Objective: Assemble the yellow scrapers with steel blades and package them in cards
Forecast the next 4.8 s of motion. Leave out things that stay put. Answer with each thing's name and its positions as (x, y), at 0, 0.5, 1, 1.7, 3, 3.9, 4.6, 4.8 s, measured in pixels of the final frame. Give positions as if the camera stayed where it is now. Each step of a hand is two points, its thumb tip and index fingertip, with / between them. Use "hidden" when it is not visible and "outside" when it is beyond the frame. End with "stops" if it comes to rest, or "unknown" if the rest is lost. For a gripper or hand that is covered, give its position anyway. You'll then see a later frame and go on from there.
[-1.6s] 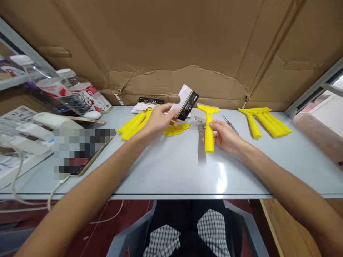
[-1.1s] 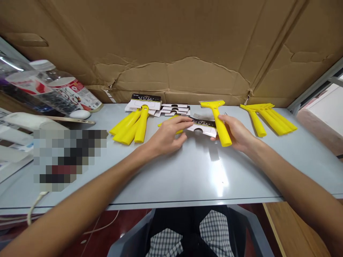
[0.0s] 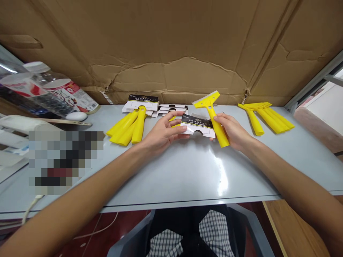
yellow scraper: (215, 120) (215, 120) (233, 103) (216, 116) (194, 153) (194, 152) (204, 162) (195, 162)
black and white packaging card: (198, 126) (195, 129) (200, 132) (206, 137) (200, 139) (185, 122) (198, 131) (195, 132)
left hand: (189, 128)/(185, 114) (184, 122)/(183, 120) (190, 121)/(183, 129) (198, 130)/(196, 130) (198, 139)/(188, 122) (186, 124)/(177, 113) (193, 130)/(193, 130) (190, 130)/(189, 127)
right hand: (212, 118)/(214, 119) (211, 119)/(213, 120) (229, 101)/(232, 105) (211, 115)/(216, 118) (209, 118)/(210, 117) (193, 153)/(200, 120) (205, 124)/(210, 127) (206, 128)/(211, 130)

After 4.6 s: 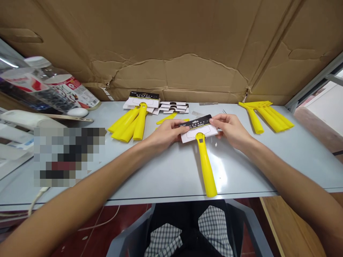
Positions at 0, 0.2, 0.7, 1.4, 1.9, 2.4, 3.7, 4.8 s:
yellow scraper: (204, 158) (195, 159) (196, 162) (205, 162) (206, 162) (206, 159) (212, 168) (165, 165)
black and white packaging card: (198, 128) (196, 129) (198, 135) (200, 136) (202, 136) (203, 135) (203, 141) (187, 147)
left hand: (194, 128)/(193, 127) (191, 128)/(190, 124) (191, 134)/(192, 135) (200, 153)/(197, 135) (201, 153)/(198, 134) (187, 156)/(186, 140) (229, 162)/(220, 151) (178, 159)/(181, 151)
right hand: (206, 121)/(211, 125) (206, 125)/(211, 128) (211, 132)/(208, 127) (212, 130)/(210, 130) (213, 129)/(212, 130) (217, 148)/(218, 131) (217, 151)/(219, 134) (220, 150)/(217, 137)

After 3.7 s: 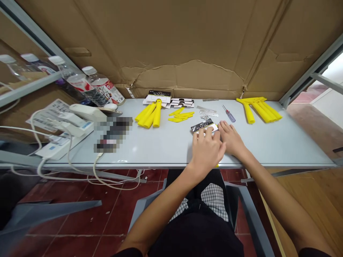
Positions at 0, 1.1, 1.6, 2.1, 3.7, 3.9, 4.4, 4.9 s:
yellow scraper: (210, 146) (176, 144) (151, 109) hidden (144, 107) stops
black and white packaging card: (204, 127) (192, 131) (164, 97) hidden (150, 93) stops
left hand: (222, 141)/(217, 134) (185, 140)/(188, 135) (161, 108)/(164, 101) unknown
right hand: (215, 137)/(218, 125) (218, 135)/(216, 127) (218, 136)/(214, 132) (217, 137)/(214, 133) (217, 137)/(214, 134) (217, 137)/(214, 134) (227, 124)/(223, 122) (243, 112)/(246, 107)

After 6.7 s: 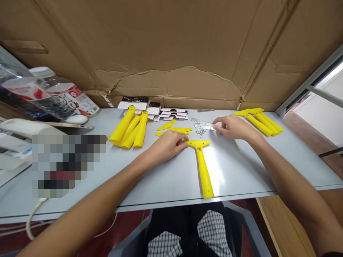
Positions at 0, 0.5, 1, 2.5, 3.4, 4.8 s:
small purple screwdriver: (225, 126) (227, 121) hidden (234, 120) stops
left hand: (189, 145)/(189, 143) (189, 143)/(189, 142) (180, 123)/(184, 126) (176, 127)/(175, 130) (189, 145)/(189, 141) (189, 143)/(189, 143)
right hand: (213, 130)/(212, 130) (234, 128)/(229, 129) (220, 118)/(215, 121) (215, 130)/(215, 127) (215, 130)/(214, 130) (215, 130)/(216, 131)

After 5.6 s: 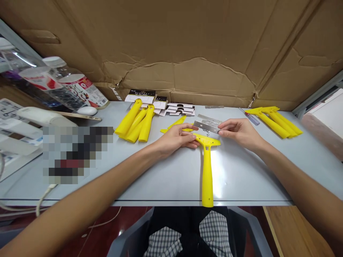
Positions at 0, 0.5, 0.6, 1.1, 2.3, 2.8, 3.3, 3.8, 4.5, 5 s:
steel blade: (207, 128) (204, 131) (205, 131) (206, 131) (203, 134) (204, 134) (202, 133) stops
left hand: (198, 136)/(198, 131) (198, 136)/(201, 134) (198, 136)/(201, 134) (196, 132)/(196, 124) (194, 133)/(193, 127) (194, 132)/(193, 127) (194, 133)/(191, 124) (192, 131)/(188, 123) stops
right hand: (216, 134)/(218, 130) (215, 136)/(216, 133) (215, 136)/(215, 133) (215, 133)/(216, 133) (211, 135)/(213, 134) (211, 139)/(212, 137) (212, 136)/(214, 133) (212, 132)/(220, 137) (212, 129)/(219, 135) (212, 132)/(215, 136)

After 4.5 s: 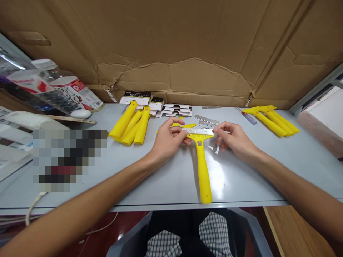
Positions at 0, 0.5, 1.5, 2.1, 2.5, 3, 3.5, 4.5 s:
yellow clamp plate: (178, 121) (178, 121) (178, 121) (178, 121) (178, 121) (177, 123) (180, 117) (199, 128)
left hand: (188, 132)/(184, 125) (189, 132)/(184, 126) (191, 135)/(186, 128) (186, 130)/(182, 125) (176, 128)/(179, 128) (180, 129)/(186, 126) (181, 122)/(183, 115) (190, 123)/(188, 124)
right hand: (208, 130)/(216, 135) (209, 132)/(213, 137) (212, 136)/(211, 131) (211, 138)/(211, 134) (213, 135)/(214, 130) stops

